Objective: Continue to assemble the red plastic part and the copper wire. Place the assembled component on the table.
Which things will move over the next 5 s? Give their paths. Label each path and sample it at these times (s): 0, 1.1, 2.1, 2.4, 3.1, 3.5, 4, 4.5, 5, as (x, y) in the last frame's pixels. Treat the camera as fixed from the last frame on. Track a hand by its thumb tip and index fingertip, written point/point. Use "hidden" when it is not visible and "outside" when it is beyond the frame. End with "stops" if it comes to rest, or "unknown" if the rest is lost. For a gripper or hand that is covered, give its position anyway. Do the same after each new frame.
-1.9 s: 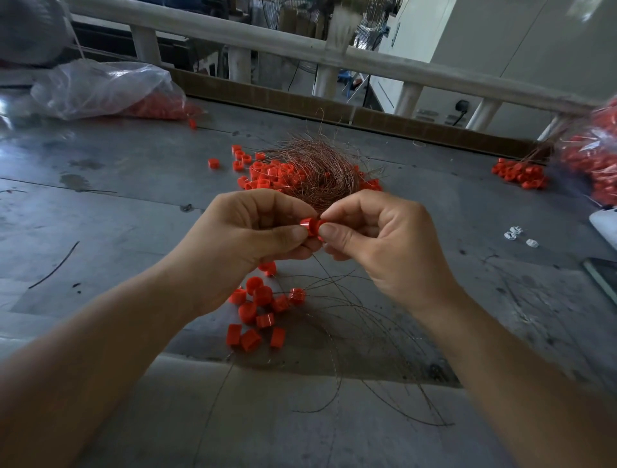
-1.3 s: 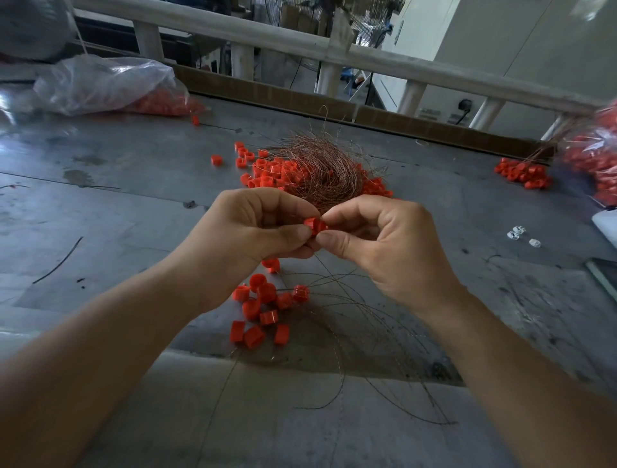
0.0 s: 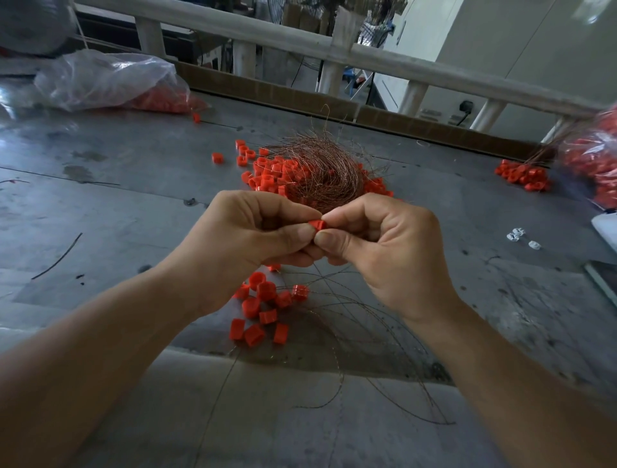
red plastic cap with copper wire: (316, 226) hidden (320, 223) (312, 220) (294, 215) (283, 212) (286, 274) (288, 320) (288, 320)
left hand: (311, 240)/(329, 226) (336, 242)/(335, 181) (321, 219)/(320, 168) (339, 228)/(342, 184) (324, 226)/(338, 193) (285, 198)/(315, 170) (290, 252)/(306, 231) (245, 204)/(256, 172) (245, 209)/(259, 185)
right hand: (307, 234)/(311, 220) (297, 234)/(301, 241) (300, 236)/(298, 203) (297, 221)/(308, 240) (294, 246)/(300, 216) (321, 218)/(323, 227) (316, 264)/(318, 267) (316, 271)/(330, 277) (329, 240)/(340, 253)

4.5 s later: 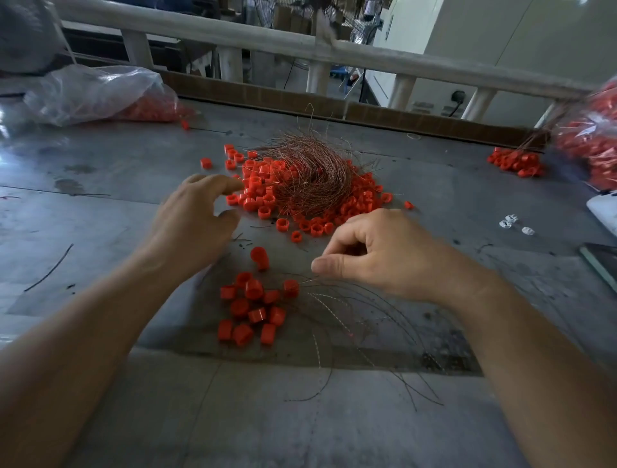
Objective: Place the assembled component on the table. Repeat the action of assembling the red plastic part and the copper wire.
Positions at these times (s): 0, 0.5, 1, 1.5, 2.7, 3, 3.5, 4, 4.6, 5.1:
red plastic cap: hidden hidden hidden (229, 209) (284, 228) (284, 219) (290, 217) (294, 213) (303, 213) (303, 213)
thin copper wire: hidden hidden hidden hidden hidden (364, 166) (317, 206) stops
left hand: (233, 206)/(242, 173) (234, 211)/(247, 187) (236, 210)/(247, 188) (235, 212)/(239, 204) (294, 239)/(306, 223) (291, 237)/(298, 211) (301, 239)/(309, 205) (302, 239)/(311, 202) (303, 237)/(321, 184) (298, 233)/(318, 196)
right hand: (300, 267)/(316, 271) (313, 235)/(325, 248) (320, 223)/(330, 235) (333, 210)/(343, 225) (337, 200)/(338, 188) (364, 161)/(358, 141) (326, 193)/(320, 192) (322, 197)/(317, 196) (320, 207)/(318, 205) (322, 207)/(318, 204)

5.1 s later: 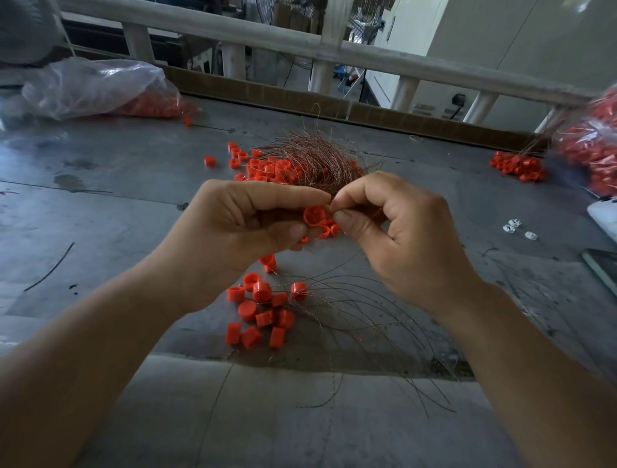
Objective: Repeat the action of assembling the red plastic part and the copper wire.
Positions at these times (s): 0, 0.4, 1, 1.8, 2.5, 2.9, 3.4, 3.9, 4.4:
red plastic cap: (315, 215) (311, 210) (308, 203) (307, 218) (310, 225) (309, 225) (304, 221) stops
thin copper wire: (330, 207) (326, 205) (328, 216) (335, 256) (336, 268) (334, 266) (333, 266) (332, 268) (327, 271)
small red plastic insert: hidden hidden hidden hidden (373, 208) (353, 206) (343, 211) (336, 215) (319, 217)
left hand: (309, 236)/(331, 198) (306, 229)/(331, 187) (305, 226)/(321, 186) (302, 234)/(324, 216) (311, 243)/(329, 220) (300, 241)/(331, 214) (301, 237)/(323, 219) (302, 237)/(320, 218) (302, 236)/(318, 214)
right hand: (332, 209)/(328, 205) (335, 206)/(323, 201) (327, 214)/(327, 176) (375, 200)/(381, 212) (374, 202)/(362, 195) (351, 208)/(340, 189) (341, 207)/(328, 197) (332, 220)/(324, 205) (306, 234)/(304, 203)

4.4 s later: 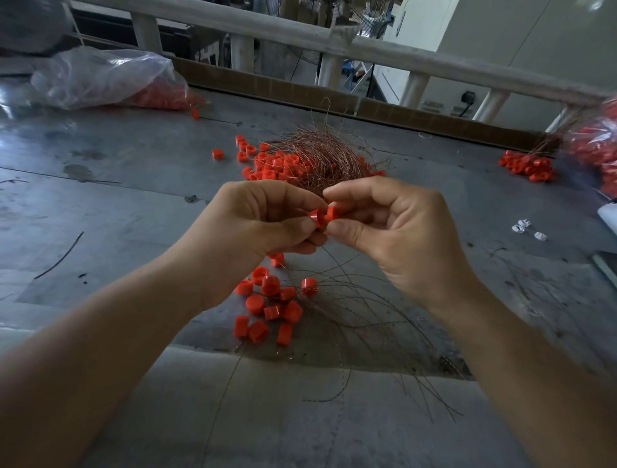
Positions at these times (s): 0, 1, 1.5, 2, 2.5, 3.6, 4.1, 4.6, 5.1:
red plastic cap: (317, 218) (318, 226) (322, 224) (322, 224) (325, 230) (321, 230) (327, 223) (329, 229) (317, 204)
thin copper wire: (340, 267) hidden hidden hidden hidden hidden hidden hidden (330, 219)
small red plastic insert: (333, 212) (324, 224) (327, 223) (327, 224) hidden hidden hidden hidden hidden
left hand: (316, 231)/(332, 209) (316, 236)/(331, 223) (318, 237)/(344, 224) (316, 238)/(342, 224) (315, 243)/(326, 208) (349, 273)/(342, 160) (338, 259)/(341, 156) (334, 244)/(346, 167) (332, 225)/(349, 164)
right hand: (318, 229)/(319, 198) (313, 238)/(313, 204) (317, 232)/(317, 204) (313, 233)/(321, 209) (308, 238)/(294, 209) (305, 235)/(304, 215) (312, 235)/(308, 195) (317, 238)/(316, 195) (322, 225)/(322, 189)

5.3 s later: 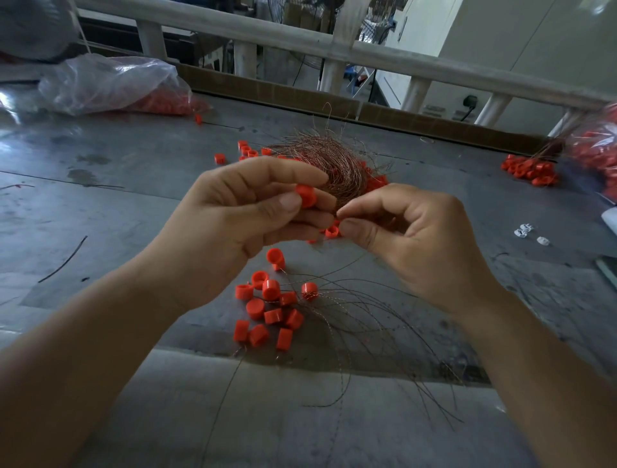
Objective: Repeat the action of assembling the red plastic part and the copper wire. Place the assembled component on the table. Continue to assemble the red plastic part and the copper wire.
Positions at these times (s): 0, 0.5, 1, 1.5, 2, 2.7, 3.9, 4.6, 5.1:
red plastic cap: (305, 197) (280, 284) (272, 308) stops
thin copper wire: (337, 221) (329, 281) (346, 314) hidden hidden hidden hidden hidden hidden
red plastic cap: hidden (241, 208) (238, 208) (299, 228) (308, 245) (309, 244) (308, 234) (307, 222) (307, 212)
thin copper wire: hidden hidden hidden hidden hidden hidden (380, 174) (327, 214) (344, 200)
left hand: (298, 208)/(330, 191) (228, 173)/(234, 152) (236, 208)/(238, 193) (304, 234)/(315, 230) (312, 250)/(325, 246) (312, 247)/(327, 244) (311, 240)/(327, 233) (326, 220)/(328, 216) (314, 237)/(320, 181)
right hand: (330, 225)/(332, 208) (317, 271)/(316, 272) (316, 265)/(320, 265) (354, 212)/(352, 218) (327, 216)/(326, 197) (335, 209)/(332, 200) (395, 163)/(381, 158) (337, 209)/(327, 201) (349, 195)/(344, 197)

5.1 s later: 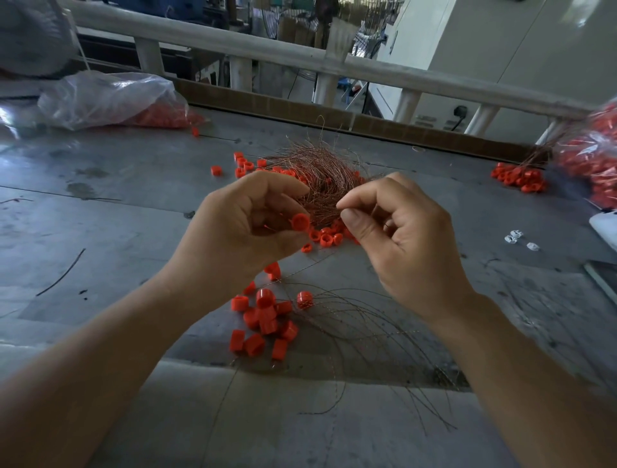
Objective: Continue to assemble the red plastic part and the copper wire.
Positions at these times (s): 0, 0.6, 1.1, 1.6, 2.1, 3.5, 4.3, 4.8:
red plastic cap: (301, 222) (299, 211) (309, 222) (306, 220) (313, 220) (313, 227) (313, 231) (314, 235)
thin copper wire: (336, 209) (336, 216) (334, 221) (328, 225) (333, 222) (349, 272) stops
small red plastic insert: hidden hidden hidden hidden hidden hidden (386, 208) (353, 216)
left hand: (307, 246)/(313, 192) (302, 237)/(319, 202) (306, 251)/(328, 209) (310, 240)/(326, 204) (299, 238)/(328, 197) (299, 246)/(330, 226) (302, 248)/(334, 225) (308, 251)/(336, 226)
right hand: (341, 205)/(336, 207) (343, 212)/(339, 217) (339, 217)/(336, 220) (335, 221)/(332, 224) (341, 218)/(337, 221) (382, 221)/(374, 216) (388, 202)/(374, 207) (344, 220)/(338, 209)

